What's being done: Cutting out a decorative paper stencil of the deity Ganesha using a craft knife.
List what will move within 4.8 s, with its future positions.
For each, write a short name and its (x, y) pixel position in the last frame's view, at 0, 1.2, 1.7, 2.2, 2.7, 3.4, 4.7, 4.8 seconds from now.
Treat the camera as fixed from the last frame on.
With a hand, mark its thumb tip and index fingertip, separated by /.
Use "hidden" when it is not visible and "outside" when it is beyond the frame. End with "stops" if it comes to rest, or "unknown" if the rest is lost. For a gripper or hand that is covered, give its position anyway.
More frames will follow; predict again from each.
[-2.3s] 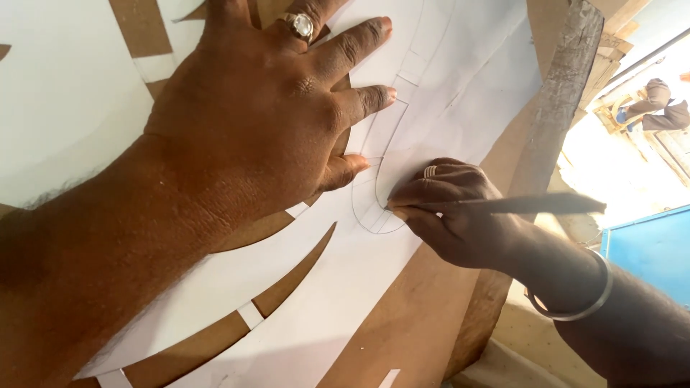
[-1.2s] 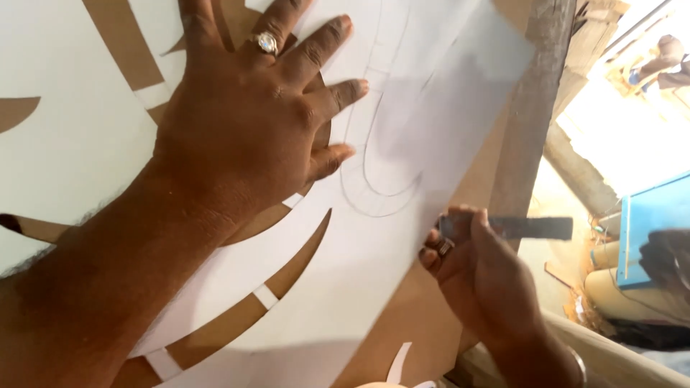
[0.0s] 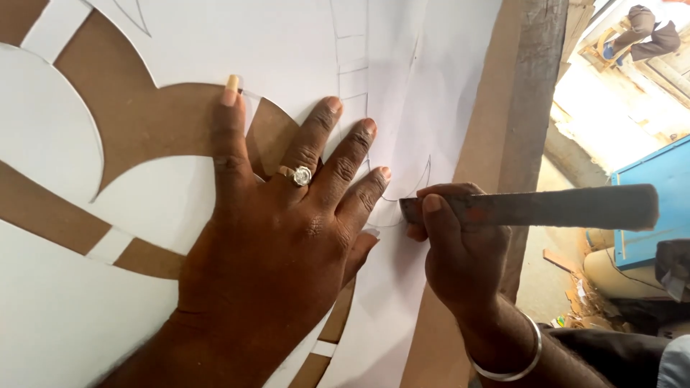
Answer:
long flat metal craft knife: (523, 208) (512, 195) (507, 199) (500, 211) (507, 229) (512, 208) (496, 102) (495, 105)
left hand: (378, 240)/(373, 172) (372, 237)/(365, 171) (373, 236)/(369, 172) (374, 239)/(371, 171) (375, 245)/(370, 180) (377, 241)/(361, 154) (371, 214)/(337, 128) (371, 216)/(336, 128)
right hand: (433, 199)/(424, 200) (416, 204)/(406, 211) (411, 212)/(401, 220) (415, 219)/(404, 221) (425, 226)/(410, 216) (420, 211)/(399, 200) (391, 155)/(392, 170) (389, 159)/(392, 172)

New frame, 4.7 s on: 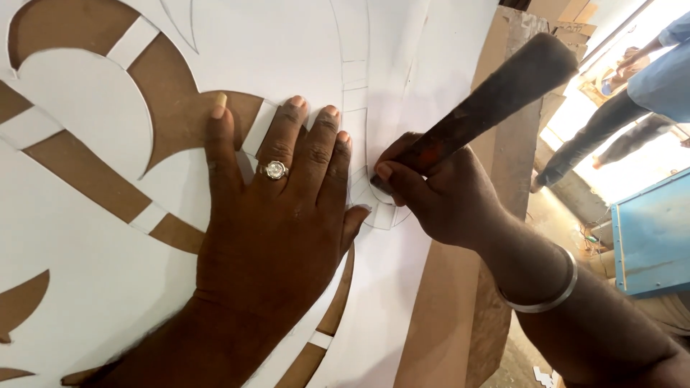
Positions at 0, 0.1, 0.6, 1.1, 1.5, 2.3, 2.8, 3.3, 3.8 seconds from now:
long flat metal craft knife: (470, 116) (469, 119) (458, 142) (498, 128) (483, 141) (437, 158) (421, 200) (491, 187) (507, 204)
short curved white paper cutout: (364, 196) (364, 196) (364, 196) (364, 196) (364, 196) (364, 196) (364, 196) (364, 196) (348, 221)
left hand: (364, 214)/(333, 142) (365, 216)/(332, 142) (362, 213)/(335, 141) (365, 210)/(335, 137) (355, 204)/(336, 141) (332, 189)/(333, 140) (338, 187)/(332, 138) (361, 215)/(350, 148) (358, 221)/(357, 155)
right hand: (383, 165)/(385, 178) (381, 168)/(385, 180) (390, 194)/(389, 187) (413, 185)/(405, 184) (390, 172)/(385, 173) (368, 207)/(372, 210) (378, 235)/(386, 228) (413, 212)/(407, 210) (451, 201)/(405, 182)

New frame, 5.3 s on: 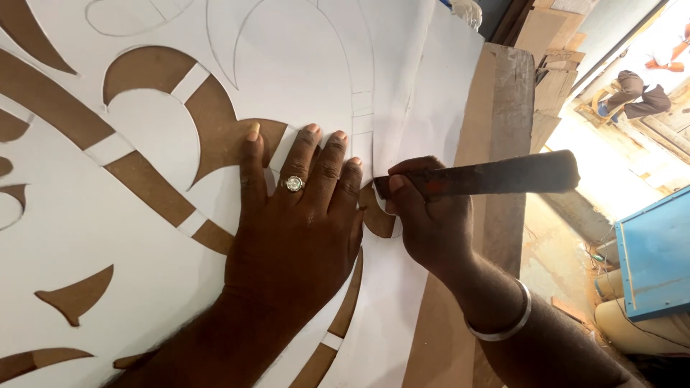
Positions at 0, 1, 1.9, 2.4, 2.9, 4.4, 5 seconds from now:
long flat metal craft knife: (474, 179) (485, 185) (477, 194) (477, 162) hidden (500, 211) (496, 296)
white paper Ganesha stencil sheet: (162, 167) (162, 167) (162, 167) (162, 167) (162, 167) (220, 166) (311, 158)
rectangular white paper cutout: (364, 153) (364, 153) (366, 145) (377, 125) (434, 338) hidden hidden
right hand: (398, 175)/(393, 174) (405, 185)/(399, 188) (407, 174)/(395, 164) (428, 140)/(396, 110) (490, 275)/(449, 287) (475, 198)/(449, 188) (448, 286)/(459, 257)

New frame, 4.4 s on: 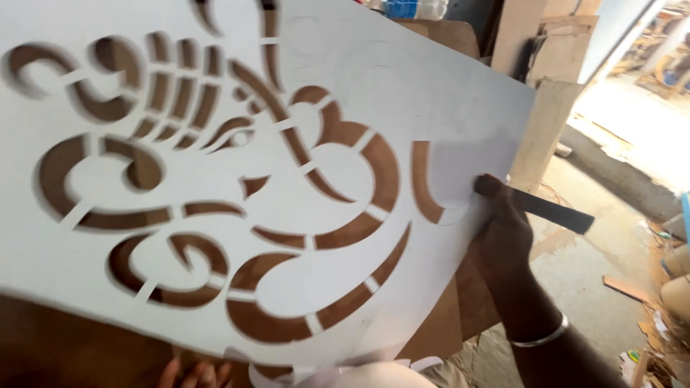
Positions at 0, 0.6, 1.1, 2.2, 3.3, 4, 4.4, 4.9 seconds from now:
long flat metal craft knife: (534, 205) (536, 292) (528, 251) (521, 256) (387, 214) (382, 212) (374, 200) (368, 200)
white paper Ganesha stencil sheet: (275, 167) (350, 157) (289, 151) (397, 121) (362, 113) stops
right hand: (507, 192)/(482, 184) (485, 281)/(496, 253) (518, 244)/(496, 237) (472, 249)/(471, 238) (347, 222)/(342, 225) (342, 218)/(338, 221) stops

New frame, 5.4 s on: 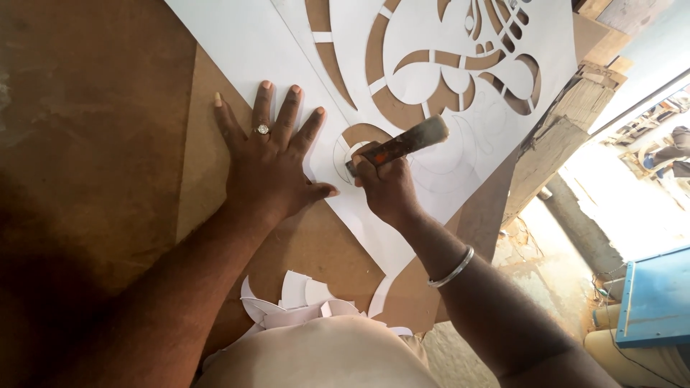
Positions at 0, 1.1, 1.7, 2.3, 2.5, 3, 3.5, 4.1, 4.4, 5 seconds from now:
long flat metal craft knife: (397, 147) (392, 157) (399, 129) (397, 121) (393, 124) (386, 128) (382, 132) (379, 146) (375, 152) (402, 152)
right hand: (362, 161)/(355, 165) (361, 179)/(360, 178) (357, 133)/(349, 140) (357, 133)/(346, 137) (354, 135)/(345, 139) (345, 142)/(343, 150) (346, 154)/(345, 160) (348, 171)/(349, 172) (355, 177)/(355, 176) (360, 164)/(359, 166)

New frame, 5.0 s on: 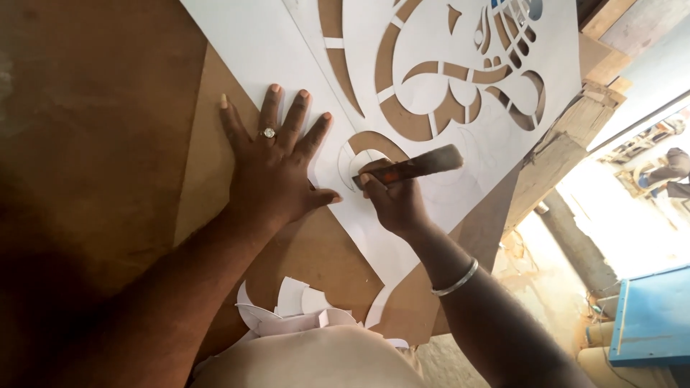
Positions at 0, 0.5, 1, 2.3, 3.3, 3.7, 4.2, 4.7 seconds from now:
long flat metal craft knife: (408, 169) (408, 169) (415, 168) (446, 181) (430, 161) (399, 135) (381, 120) (378, 120)
pointed crescent white paper cutout: (344, 168) (344, 168) (348, 170) (366, 162) (343, 172) stops
left hand: (338, 203)/(327, 119) (342, 200)/(346, 138) (342, 178)/(344, 153) (343, 156)/(336, 152) (330, 190)/(333, 164) (328, 189)/(325, 160) stops
right hand: (364, 178)/(363, 180) (365, 176)/(362, 176) (367, 174)/(361, 171) (408, 176)/(402, 167) (383, 159)/(377, 157) (353, 141)/(350, 144) (347, 140)/(347, 144) (347, 152)/(349, 151)

